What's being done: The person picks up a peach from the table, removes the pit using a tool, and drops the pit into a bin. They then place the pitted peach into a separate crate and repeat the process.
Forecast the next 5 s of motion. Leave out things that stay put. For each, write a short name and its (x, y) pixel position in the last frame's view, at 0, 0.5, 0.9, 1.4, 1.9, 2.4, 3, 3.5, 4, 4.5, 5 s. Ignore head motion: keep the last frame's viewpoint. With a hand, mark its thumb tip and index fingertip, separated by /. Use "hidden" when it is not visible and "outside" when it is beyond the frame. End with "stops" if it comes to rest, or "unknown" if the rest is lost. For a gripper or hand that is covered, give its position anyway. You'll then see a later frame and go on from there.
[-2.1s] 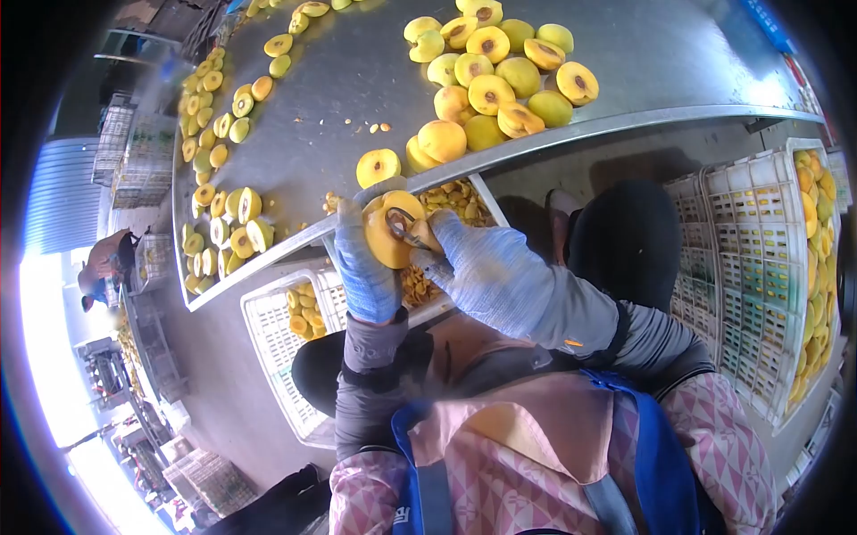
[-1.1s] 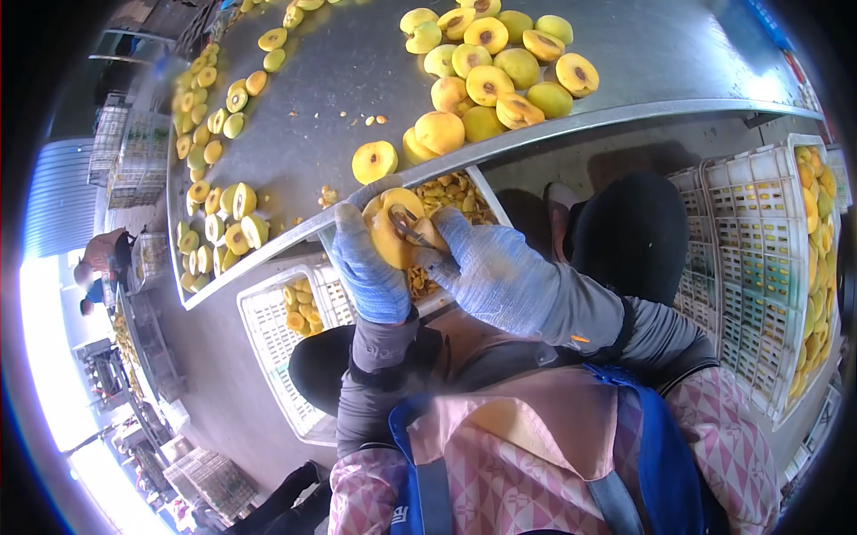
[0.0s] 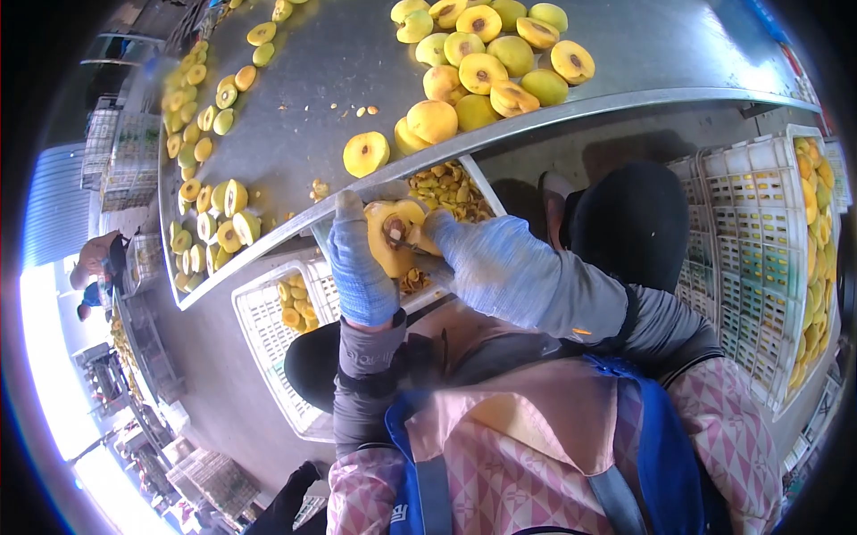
metal pitting tool: (414, 237) (418, 244) (422, 242) (421, 250) (418, 238) (424, 246) (427, 246) (424, 237) (423, 238) (414, 239) (422, 264)
orange-yellow peach half: (394, 237) (401, 239) (407, 237) (409, 242) (396, 221) (401, 226) (404, 225) (395, 222) (399, 220) (370, 243) (256, 344)
left hand: (330, 200)/(385, 188) (361, 199)/(399, 196) (361, 191)/(400, 192) (386, 194)/(414, 200) (379, 215)/(371, 182) (400, 216)/(392, 192) (399, 216)/(397, 191) (394, 213)/(389, 191) (386, 212)/(390, 191) (324, 230)/(354, 198) (242, 322)/(246, 322)
right hand: (425, 271)/(434, 231) (428, 273)/(433, 238) (424, 273)/(433, 242) (425, 276)/(435, 248) (415, 265)/(418, 247) (416, 272)/(420, 267) (423, 253)/(435, 283) (422, 265)/(439, 258) (423, 260)/(431, 243) (427, 254)/(422, 247) (449, 287)/(456, 261)

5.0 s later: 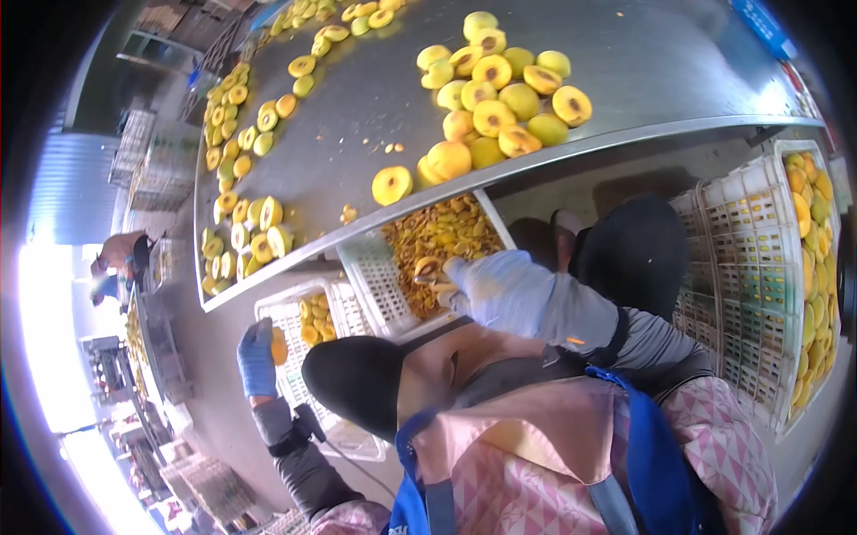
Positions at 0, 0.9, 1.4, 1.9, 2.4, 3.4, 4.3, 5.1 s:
metal pitting tool: (434, 280) (467, 235) (443, 229) (425, 238) (412, 259) (420, 272) (421, 276) (452, 248)
greenish-yellow peach half: (438, 75) (392, 125) (383, 239) (395, 256) (390, 248) (411, 253) (365, 285) hidden
left hand: (267, 323)/(270, 325) (395, 150)/(395, 117) (393, 252)/(385, 237) (350, 241)/(387, 222) (357, 253)/(377, 227) (389, 240)/(397, 227) (315, 262)/(360, 252) (444, 172)/(465, 147)
right hand: (455, 301)/(463, 279) (479, 252)/(488, 236) (441, 262)/(461, 243) (426, 261)/(444, 244) (414, 279)/(431, 269) (420, 278)/(429, 307) (430, 284)/(440, 277) (457, 270)/(470, 244)

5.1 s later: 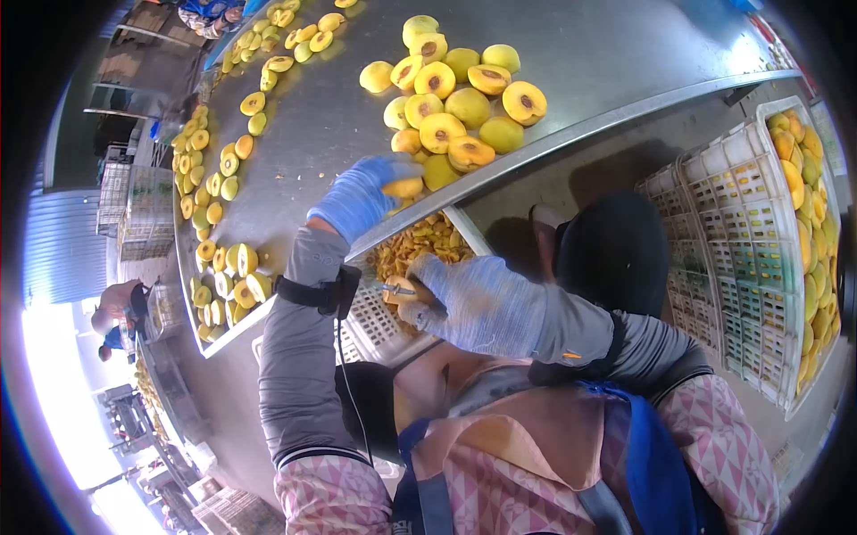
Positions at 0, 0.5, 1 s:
metal pitting tool: (406, 290) (387, 267) (381, 261)
large orange peach half: (403, 185) (362, 271) (351, 277)
left hand: (397, 200)/(415, 170) (310, 261)/(353, 241) (304, 282)/(332, 244)
right hand: (412, 314)/(424, 281) (394, 294)/(406, 264) (384, 290)/(389, 267)

